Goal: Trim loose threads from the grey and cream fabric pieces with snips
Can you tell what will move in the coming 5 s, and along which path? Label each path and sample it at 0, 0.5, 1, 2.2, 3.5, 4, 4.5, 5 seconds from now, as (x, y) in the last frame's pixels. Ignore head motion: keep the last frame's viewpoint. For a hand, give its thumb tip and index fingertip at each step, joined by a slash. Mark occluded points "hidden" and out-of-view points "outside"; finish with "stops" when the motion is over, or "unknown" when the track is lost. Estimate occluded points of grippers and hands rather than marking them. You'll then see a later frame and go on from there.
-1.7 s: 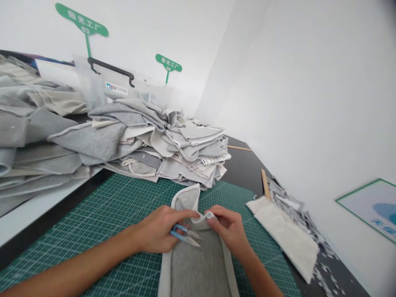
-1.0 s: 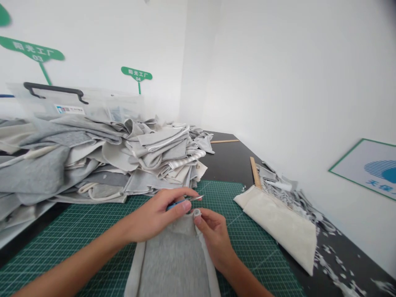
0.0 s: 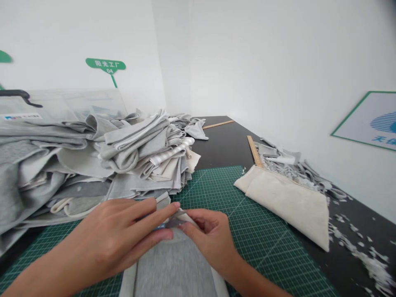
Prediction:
blue thread snips: (167, 224) (179, 216) (180, 215) (173, 216) (166, 205) (164, 207) (167, 203) (160, 214)
long grey fabric piece with cream edges: (173, 268) (179, 268) (179, 264) (177, 262) (169, 295) outside outside outside
left hand: (163, 233)/(178, 206) (170, 234)/(182, 210) (171, 232)/(184, 209) (163, 227)/(176, 202) (180, 210)/(177, 211) (176, 211)/(176, 219) (177, 207)/(174, 208) (173, 219)/(171, 217)

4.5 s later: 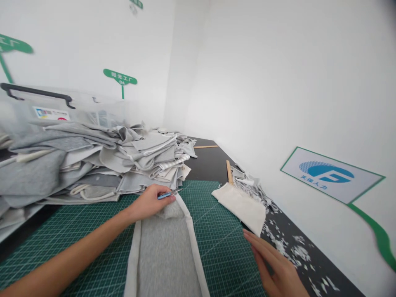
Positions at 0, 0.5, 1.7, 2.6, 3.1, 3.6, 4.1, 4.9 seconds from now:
blue thread snips: (168, 195) (166, 199) (165, 207) (169, 211) (159, 187) (311, 226) (330, 262) (149, 197)
long grey fabric piece with cream edges: (166, 251) (167, 246) (169, 238) (168, 241) (168, 239) (166, 242) (167, 246) (169, 249)
left hand: (176, 197)/(172, 200) (175, 201)/(171, 203) (175, 206)/(174, 205) (174, 210)/(175, 208) (174, 190)/(171, 199) (339, 250)/(310, 243) (336, 273)/(321, 267) (163, 202)/(162, 201)
right hand: (253, 250)/(242, 233) (174, 214)/(172, 205) (187, 204)/(181, 200) (187, 204)/(181, 202) (189, 204)/(182, 202) (189, 201)/(183, 197) (188, 200)/(182, 198) (188, 204)/(185, 200)

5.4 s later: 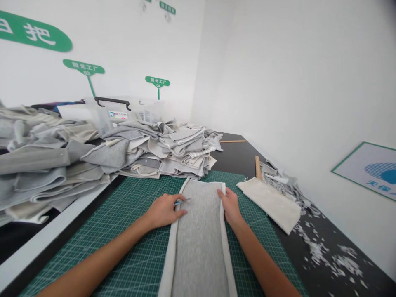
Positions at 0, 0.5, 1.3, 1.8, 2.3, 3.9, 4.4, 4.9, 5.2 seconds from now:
long grey fabric piece with cream edges: (199, 239) (198, 248) (197, 234) (197, 233) stops

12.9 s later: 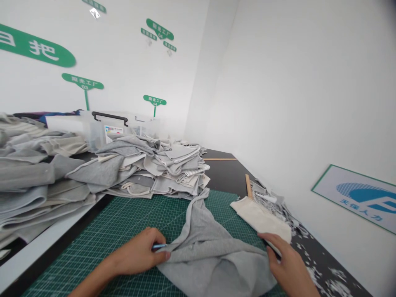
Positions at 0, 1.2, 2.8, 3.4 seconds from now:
triangular grey fabric piece: (213, 256) (215, 256) (215, 264) (207, 259)
left hand: (168, 252)/(163, 253) (172, 252)/(159, 260) (173, 250)/(161, 256) (172, 252)/(162, 256)
right hand: (268, 244)/(257, 235) (191, 256)/(187, 257) unknown

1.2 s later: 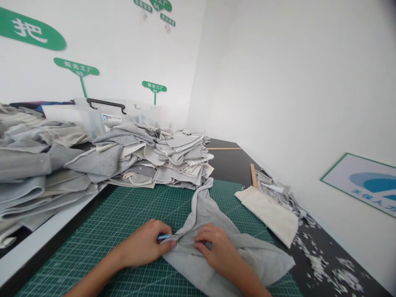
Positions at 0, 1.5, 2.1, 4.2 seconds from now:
triangular grey fabric piece: (220, 246) (219, 253) (211, 248) (219, 253)

